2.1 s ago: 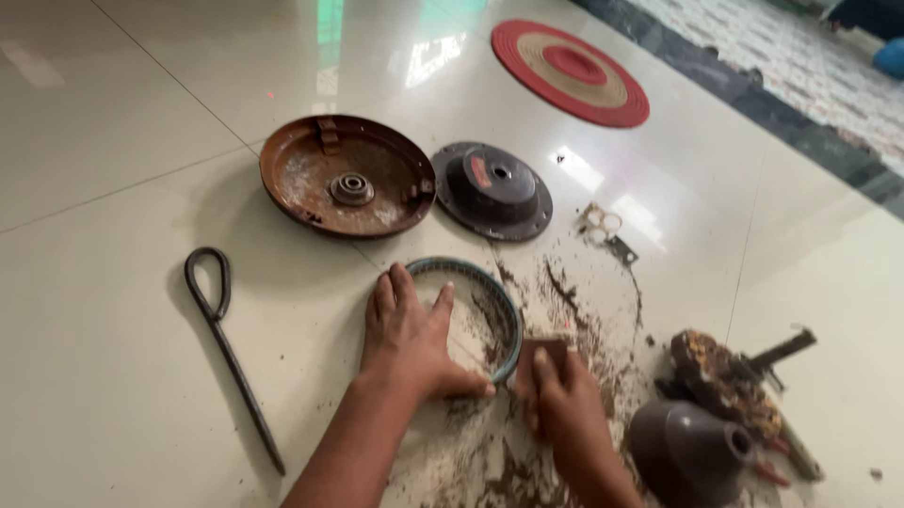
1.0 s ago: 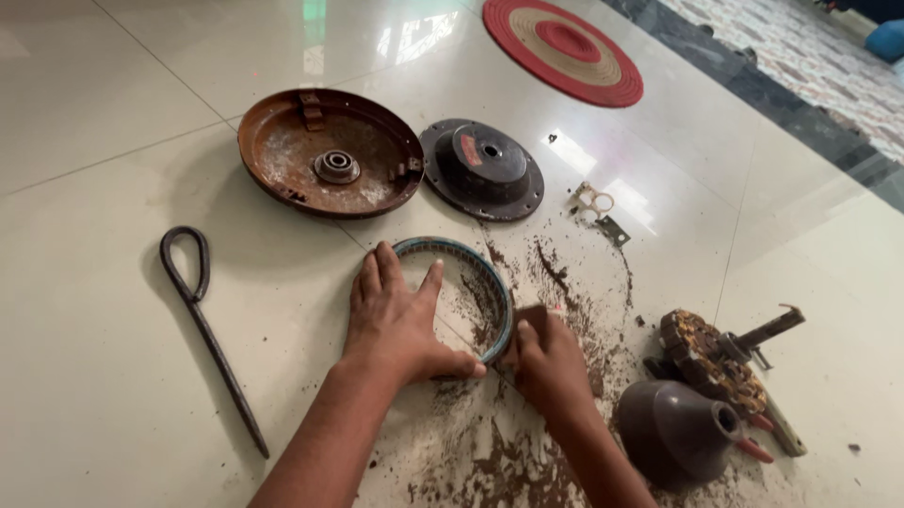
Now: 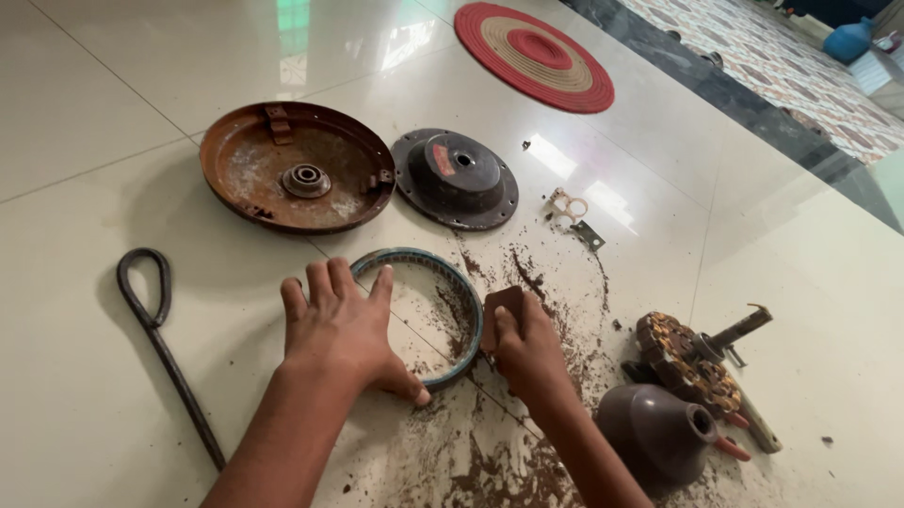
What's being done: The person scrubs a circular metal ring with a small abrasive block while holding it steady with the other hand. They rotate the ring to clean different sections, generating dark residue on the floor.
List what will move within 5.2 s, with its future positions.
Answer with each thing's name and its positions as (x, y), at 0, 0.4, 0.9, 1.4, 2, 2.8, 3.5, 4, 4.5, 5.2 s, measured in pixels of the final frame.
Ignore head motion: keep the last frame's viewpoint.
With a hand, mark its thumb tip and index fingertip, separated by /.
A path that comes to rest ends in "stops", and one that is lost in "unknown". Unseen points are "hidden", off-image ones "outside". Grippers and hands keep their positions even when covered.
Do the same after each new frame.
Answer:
blue-gray metal ring: (410, 319) (411, 318) (412, 316) (414, 317) (416, 316) (413, 313) (418, 303) stops
small brown abrasive block: (501, 317) (502, 349) (496, 357) (512, 372) (494, 374) (497, 357) (504, 319) (491, 354) (503, 333) (501, 313)
left hand: (417, 410)/(381, 272) (426, 405)/(405, 277) (436, 398)/(410, 284) (433, 397)/(408, 291) (437, 396)/(410, 283) (440, 387)/(405, 279) (425, 378)/(411, 248) (438, 376)/(409, 263) (443, 369)/(410, 270) (442, 382)/(403, 248)
right hand: (503, 312)/(506, 305) (501, 341)/(494, 338) (502, 353)/(496, 353) (517, 360)/(506, 369) (496, 364)/(493, 372) (490, 348)/(486, 366) (498, 324)/(496, 320) (496, 343)/(499, 344) (498, 335)/(489, 346) (495, 315)/(487, 308)

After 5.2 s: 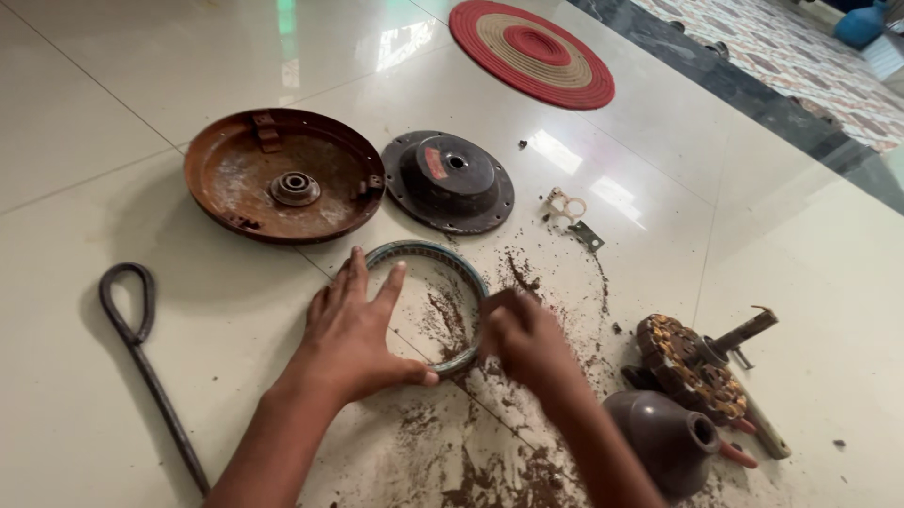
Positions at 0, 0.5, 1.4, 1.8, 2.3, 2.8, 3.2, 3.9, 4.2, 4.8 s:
blue-gray metal ring: (417, 309) (425, 308) (428, 294) (431, 291) (430, 293) (430, 292) (428, 289) stops
small brown abrasive block: (501, 316) (511, 333) (514, 326) (502, 341) (519, 357) (500, 347) (503, 332) (506, 313) (504, 418) (520, 392)
left hand: (440, 389)/(398, 252) (443, 381)/(395, 266) (458, 357)/(389, 278) (455, 352)/(397, 299) (458, 357)/(404, 302) (457, 345)/(424, 297) (452, 345)/(434, 310) (448, 343)/(432, 303) (452, 348)/(410, 300) (395, 345)/(397, 343)
right hand: (495, 318)/(487, 311) (516, 326)/(510, 326) (511, 331)/(505, 335) (507, 336)/(503, 338) (521, 353)/(512, 357) (503, 337)/(496, 341) (505, 324)/(501, 329) (500, 308)/(500, 311) (500, 412)/(495, 397) (521, 381)/(518, 381)

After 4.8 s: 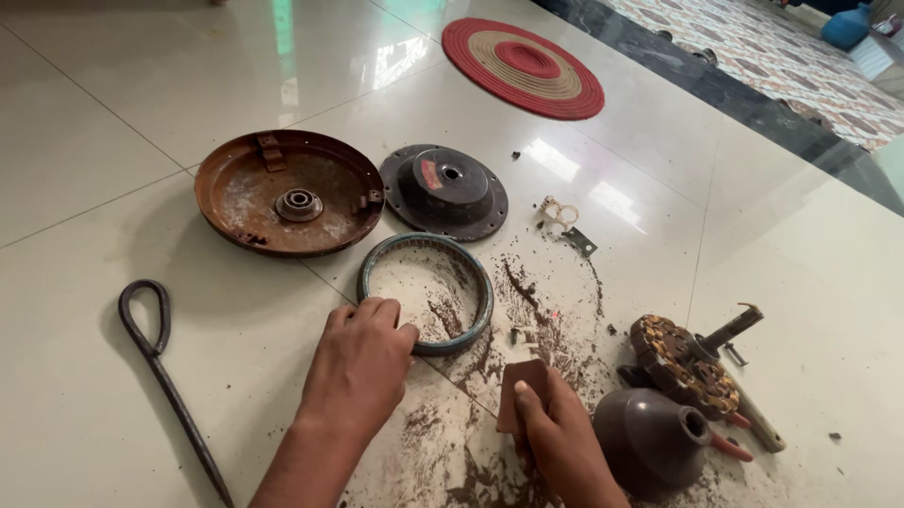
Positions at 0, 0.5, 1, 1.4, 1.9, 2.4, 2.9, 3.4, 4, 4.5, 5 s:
blue-gray metal ring: (425, 294) (408, 356) (410, 358) (412, 356) (424, 342) stops
small brown abrasive block: (521, 395) (506, 358) (505, 366) (505, 380) (508, 400) (502, 395) (510, 377) (502, 394) (500, 397) stops
left hand: (397, 352)/(400, 350) (463, 428)/(444, 392) (468, 419)/(414, 309) (462, 428)/(418, 308) (482, 370)/(412, 302) (458, 420)/(425, 296) (458, 427)/(427, 300) (459, 424)/(422, 314) (456, 430)/(428, 305) (449, 430)/(427, 295) (451, 418)/(430, 300)
right hand: (521, 384)/(519, 385) (507, 349)/(503, 354) (506, 357)/(507, 359) (507, 367)/(509, 366) (514, 396)/(507, 391) (506, 379)/(512, 357) (498, 368)/(512, 358) (504, 375)/(524, 359) (506, 374)/(515, 371) (506, 400)/(515, 406) (507, 372)/(517, 362)

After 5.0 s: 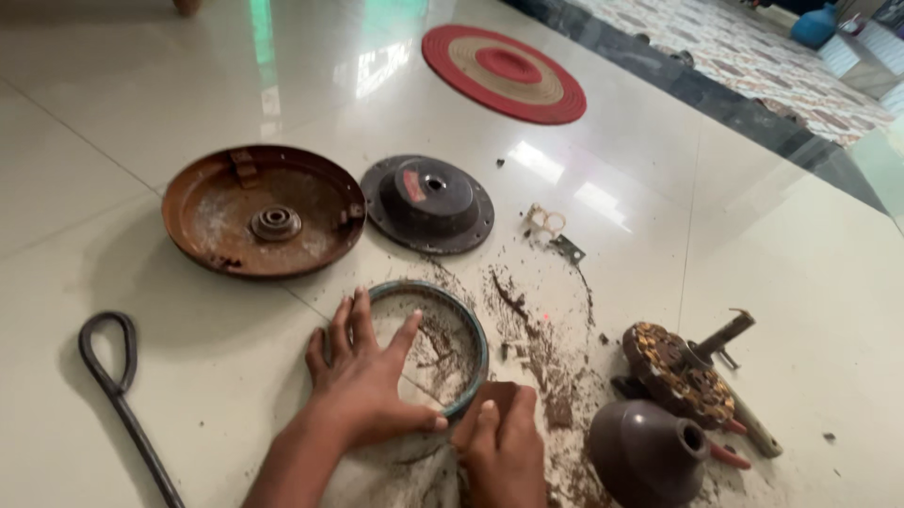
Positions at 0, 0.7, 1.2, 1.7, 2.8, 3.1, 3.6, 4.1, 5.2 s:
blue-gray metal ring: (412, 351) (422, 344) (396, 384) (401, 378) (406, 370) (408, 385) (410, 407) stops
small brown abrasive block: (486, 412) (504, 386) (494, 409) (499, 382) (513, 373) (505, 393) (513, 429) (514, 429) (538, 421)
left hand: (439, 433)/(415, 311) (455, 412)/(410, 310) (440, 445)/(368, 323) (447, 466)/(421, 319) (471, 418)/(416, 307) (432, 487)/(406, 324) (452, 500)/(439, 338) (459, 499)/(433, 336) (460, 498)/(437, 332)
right hand: (495, 382)/(505, 370) (503, 383)/(505, 389) (488, 394)/(515, 370) (496, 390)/(503, 388) (514, 357)/(521, 347) (502, 382)/(508, 376) (508, 410)/(510, 384) (516, 421)/(518, 411) (536, 412)/(543, 417)

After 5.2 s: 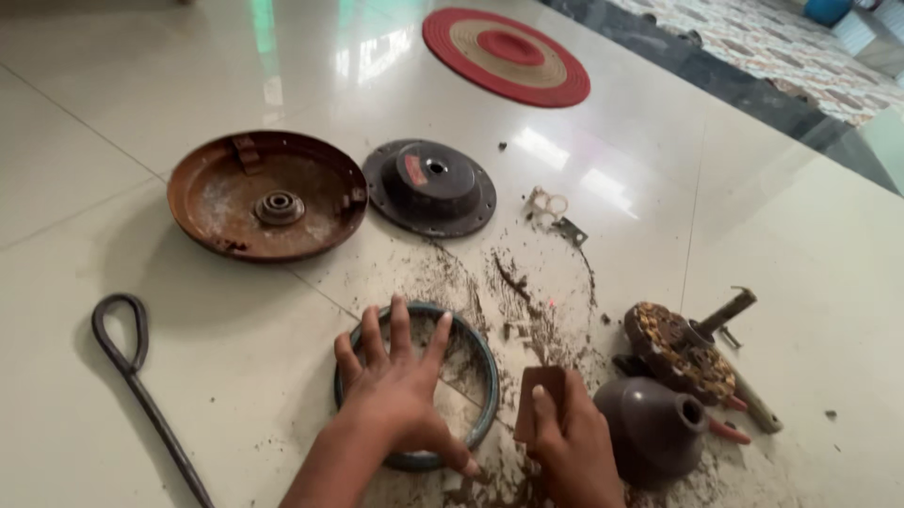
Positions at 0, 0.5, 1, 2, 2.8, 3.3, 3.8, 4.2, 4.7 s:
blue-gray metal ring: (417, 384) (414, 385) (415, 379) (401, 364) (414, 354) (411, 352) (411, 356) (415, 348) (419, 358)
small brown abrasive block: (540, 401) (514, 418) (511, 376) (498, 387) (512, 374) (501, 355) (508, 377) stops
left hand: (464, 473)/(440, 314) (464, 475)/(438, 314) (475, 462)/(440, 307) (426, 453)/(407, 303) (449, 441)/(426, 309) (451, 440)/(423, 312) (446, 437)/(419, 313) (462, 421)/(408, 312) (446, 452)/(422, 306)
right hand: (538, 392)/(545, 397) (513, 403)/(520, 398) (516, 387)/(520, 385) (495, 366)/(508, 347) (514, 369)/(513, 368) (504, 346)/(507, 347) (506, 355)/(507, 350) (511, 363)/(510, 360) (511, 369)/(513, 362)

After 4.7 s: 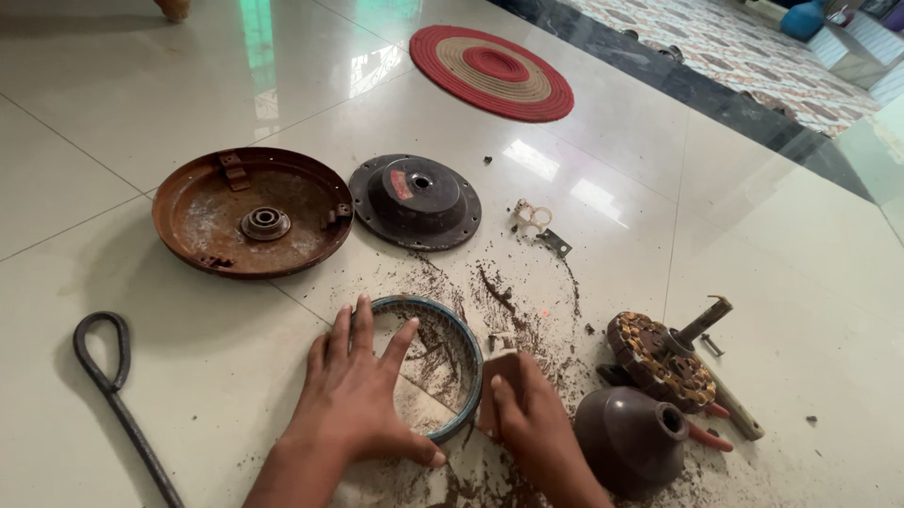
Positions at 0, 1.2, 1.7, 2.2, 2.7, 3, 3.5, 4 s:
blue-gray metal ring: (405, 371) (410, 364) (408, 362) (388, 371) (373, 384) (376, 377) (385, 387) (389, 391)
small brown abrasive block: (499, 389) (502, 379) (497, 403) (482, 358) (473, 370) (469, 397) (475, 350) (477, 356)
left hand: (432, 466)/(408, 319) (436, 455)/(413, 337) (443, 443)/(413, 334) (422, 445)/(376, 322) (413, 464)/(389, 328) (409, 449)/(388, 329) (400, 484)/(410, 347) (400, 488)/(414, 349)
right hand: (498, 380)/(500, 373) (500, 381)/(502, 387) (494, 381)/(488, 379) (482, 344)/(498, 326) (473, 370)/(482, 361) (460, 373)/(466, 367) (479, 349)/(480, 353) (476, 353)/(472, 354)

